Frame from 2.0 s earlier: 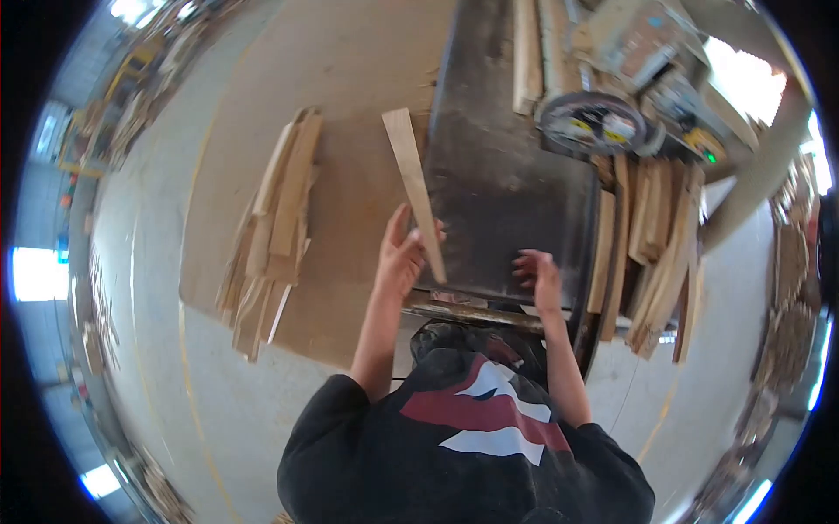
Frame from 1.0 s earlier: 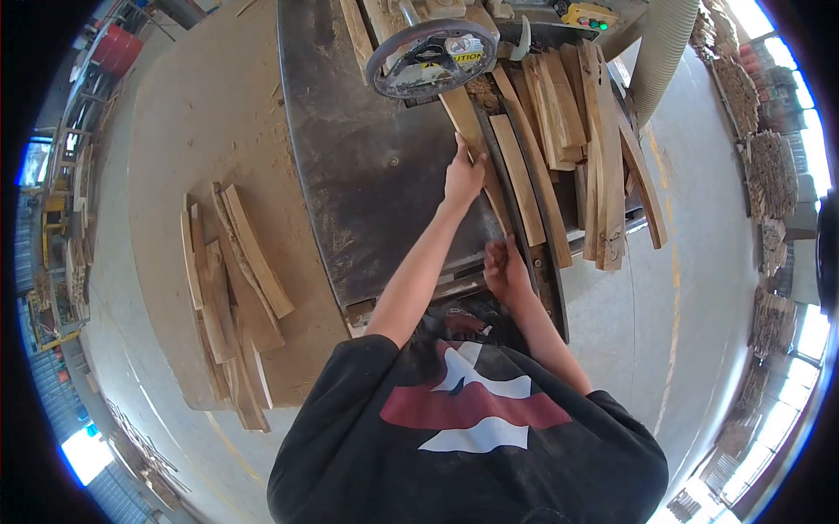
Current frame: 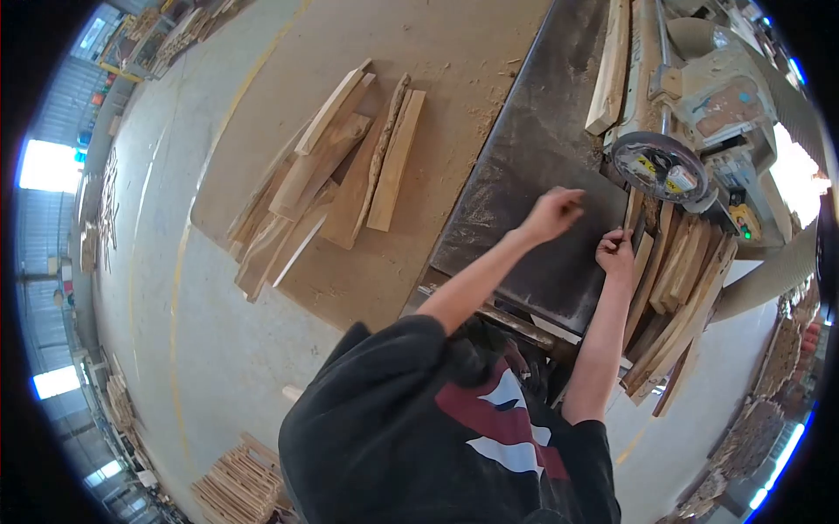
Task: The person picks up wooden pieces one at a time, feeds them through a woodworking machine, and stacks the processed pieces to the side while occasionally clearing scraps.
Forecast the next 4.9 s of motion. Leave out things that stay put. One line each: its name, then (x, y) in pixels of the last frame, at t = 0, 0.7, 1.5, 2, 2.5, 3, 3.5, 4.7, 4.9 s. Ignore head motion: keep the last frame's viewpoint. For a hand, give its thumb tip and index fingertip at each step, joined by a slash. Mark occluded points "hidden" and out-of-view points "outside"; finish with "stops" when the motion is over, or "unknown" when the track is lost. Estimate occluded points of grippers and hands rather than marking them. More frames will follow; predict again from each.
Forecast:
straight rectangular wooden board: (396, 160) (463, 169) (626, 223) (614, 191) hidden hidden hidden hidden hidden
bark-edged wooden wedge: (366, 168) (366, 168) (366, 168) (366, 168) (375, 152) (547, 227) (614, 247) hidden hidden
long narrow wooden slat: (319, 147) (319, 147) (319, 147) (319, 147) (319, 147) (319, 147) (319, 147) (327, 140) (355, 135)
left hand: (577, 211)/(581, 191) (474, 195)/(465, 180) (609, 244)/(625, 229) (579, 203)/(582, 196) (373, 212)/(350, 181) (525, 269)/(530, 248) (588, 274)/(595, 253) (314, 177)/(296, 161) (349, 193)/(338, 177)
right hand: (628, 229)/(621, 227) (595, 267)/(598, 260) (611, 237)/(616, 227) (600, 185)/(609, 179) (558, 222)/(567, 211) (555, 286)/(568, 268) (591, 287)/(600, 275) (576, 255)/(584, 243) (577, 269)/(582, 261)

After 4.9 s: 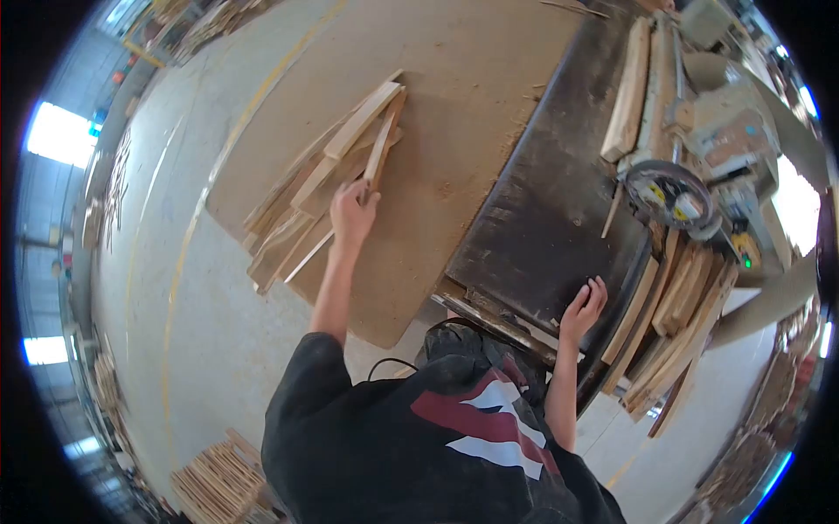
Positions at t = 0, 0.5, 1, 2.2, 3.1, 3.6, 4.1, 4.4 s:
long narrow wooden slat: (383, 141) (540, 239) (548, 237) (553, 212) hidden hidden hidden hidden
short pale wooden board: (363, 119) (363, 119) (363, 119) (363, 119) (369, 125) (373, 128) (529, 203) (584, 246)
left hand: (374, 197)/(365, 179) (537, 304)/(537, 260) (549, 296)/(543, 249) (511, 258)/(505, 257) (365, 160)/(351, 146) (366, 162)/(345, 145) (499, 223)/(497, 215) (563, 290)/(575, 267)
right hand: (586, 287)/(592, 280) (587, 283)/(603, 275) (594, 250)/(604, 243) (522, 286)/(514, 294) (531, 245)/(530, 236) (559, 267)/(551, 260) (574, 292)/(575, 284) (598, 317)/(613, 311)

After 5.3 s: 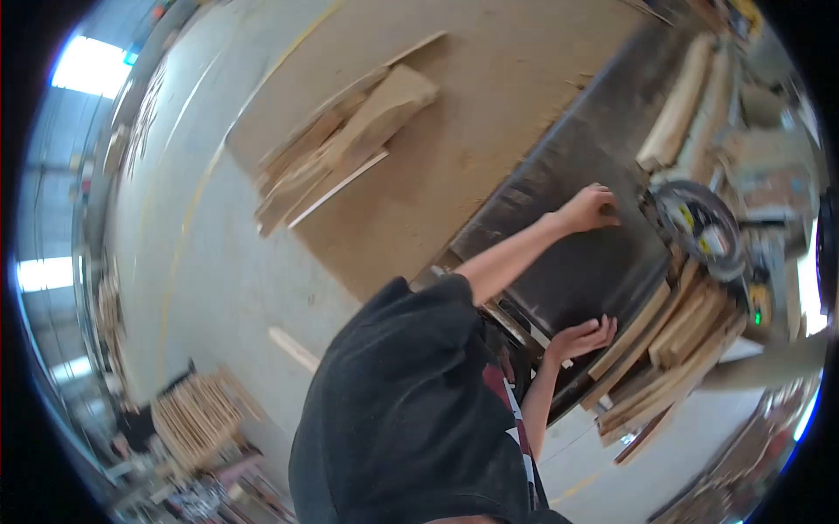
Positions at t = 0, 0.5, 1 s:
wide irregular wooden slab: (376, 121) (365, 133) (525, 202)
left hand: (616, 224)/(614, 208) (370, 167)/(350, 132) (458, 166)/(453, 131)

